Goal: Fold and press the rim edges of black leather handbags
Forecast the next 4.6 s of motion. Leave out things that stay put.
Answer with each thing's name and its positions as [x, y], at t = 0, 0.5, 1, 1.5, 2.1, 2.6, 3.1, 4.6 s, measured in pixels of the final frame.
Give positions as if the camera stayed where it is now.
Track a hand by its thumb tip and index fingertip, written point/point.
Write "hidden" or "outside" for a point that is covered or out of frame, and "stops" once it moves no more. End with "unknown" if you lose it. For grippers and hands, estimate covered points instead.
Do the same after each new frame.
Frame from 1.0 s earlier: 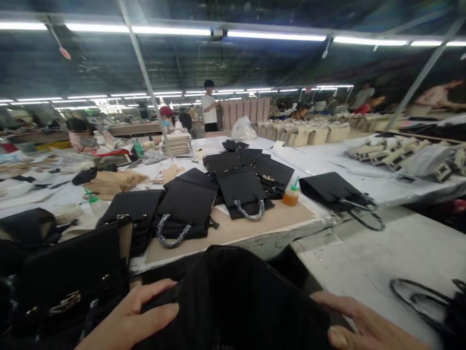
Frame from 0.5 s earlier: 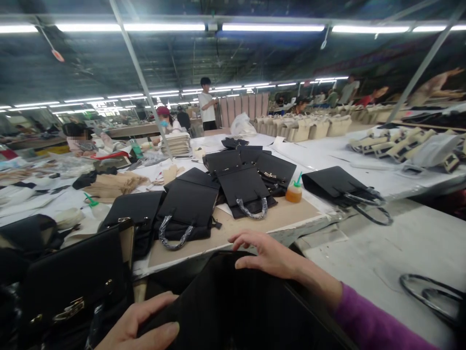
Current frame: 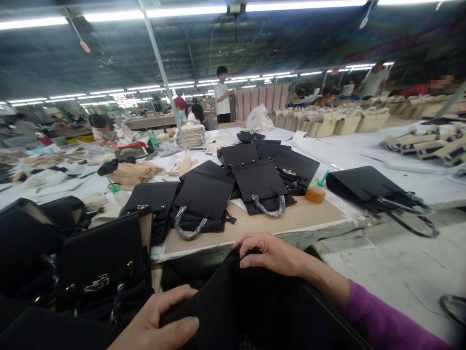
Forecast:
black leather handbag: [251, 309] [262, 341] [235, 319] [226, 326] [224, 330] [236, 329] [247, 322] [246, 326]
right hand: [241, 266]/[245, 264] [262, 287]/[276, 289] [238, 264]/[244, 268] [235, 276]/[239, 277] [239, 298]/[253, 301] [245, 278]/[255, 284] [239, 270]/[247, 273] [241, 279]/[247, 281]

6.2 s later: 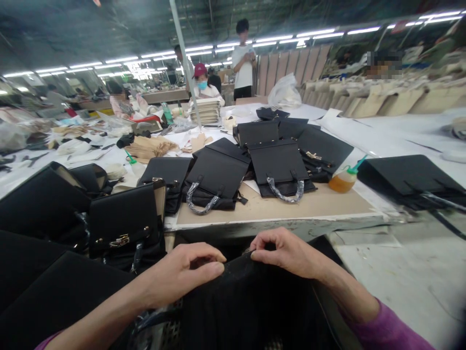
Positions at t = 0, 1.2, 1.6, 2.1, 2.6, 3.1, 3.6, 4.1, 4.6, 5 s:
black leather handbag: [251, 307] [253, 302] [263, 295] [268, 296] [266, 295] [271, 298] [282, 293] [288, 296] [285, 293] [274, 289]
left hand: [223, 268]/[227, 269] [256, 267]/[250, 255] [251, 269]/[249, 263] [256, 271]/[255, 268] [254, 264]/[253, 267] [256, 259]/[253, 268] [265, 262]/[265, 274] [265, 270]/[265, 284] [262, 271]/[257, 286] [252, 260]/[255, 264]
right hand: [253, 255]/[260, 261] [255, 259]/[260, 262] [270, 256]/[278, 260] [271, 254]/[276, 257] [273, 256]/[283, 263] [277, 259]/[288, 266] [290, 256]/[296, 261] [291, 257]/[301, 262] [284, 252]/[293, 256] [277, 249]/[276, 258]

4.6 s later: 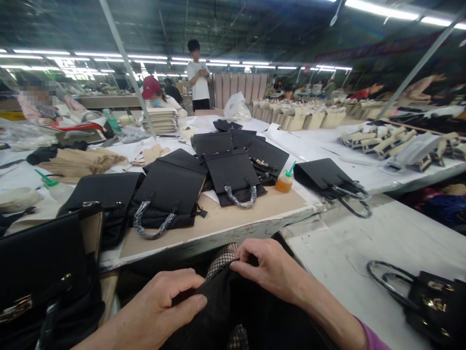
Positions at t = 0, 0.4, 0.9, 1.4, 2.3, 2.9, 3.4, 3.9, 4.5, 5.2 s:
black leather handbag: [233, 313] [222, 312] [224, 319] [225, 318] [215, 320] [226, 323] [222, 312] [242, 343] [231, 345] [245, 349]
left hand: [208, 296]/[204, 315] [199, 285]/[204, 287] [212, 274]/[217, 276] [213, 269]/[210, 281] [193, 270]/[193, 277] [206, 266]/[202, 271] [221, 276]/[223, 272] [213, 300]/[223, 294] [221, 307]/[220, 301] [243, 307]/[235, 309]
right hand: [234, 264]/[243, 266] [226, 264]/[227, 273] [225, 268]/[226, 279] [226, 269]/[228, 281] [216, 267]/[226, 280] [225, 269]/[238, 283] [302, 336]/[282, 267] unknown

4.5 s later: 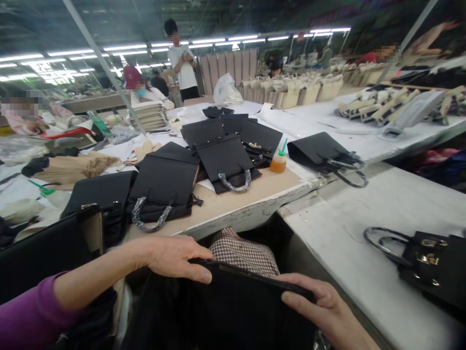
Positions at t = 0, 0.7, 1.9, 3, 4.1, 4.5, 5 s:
black leather handbag: [226, 311] [239, 313] [239, 305] [244, 310] [243, 311] [234, 301] [228, 299]
left hand: [214, 280]/[215, 276] [236, 279]/[230, 282] [243, 267]/[236, 269] [244, 277]/[245, 279] [261, 284]/[240, 289] [212, 264]/[210, 268] [206, 261]/[207, 268]
right hand: [283, 293]/[268, 276] [285, 289]/[272, 279] [273, 273]/[278, 282] [279, 286]/[270, 277] [272, 286]/[263, 280] [275, 278]/[265, 274] [274, 269]/[265, 268]

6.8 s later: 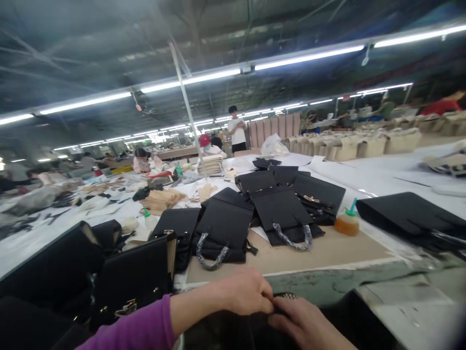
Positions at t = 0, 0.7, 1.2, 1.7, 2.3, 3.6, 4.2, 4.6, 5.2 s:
black leather handbag: [248, 331] outside outside outside outside outside outside outside outside
left hand: [270, 311]/[273, 309] [275, 282]/[274, 271] outside/[298, 322] outside outside outside outside outside outside
right hand: [274, 318]/[274, 328] [292, 305]/[280, 301] unknown

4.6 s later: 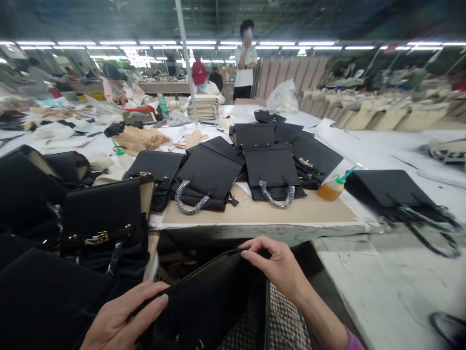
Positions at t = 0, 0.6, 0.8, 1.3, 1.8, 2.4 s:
black leather handbag: [215, 303] [208, 310] [208, 311] [214, 304] [217, 305] [220, 301]
left hand: [162, 299]/[167, 289] [168, 304]/[175, 301] [164, 302]/[171, 305] [184, 290]/[185, 277] [192, 280]/[188, 292] [212, 267]/[207, 279]

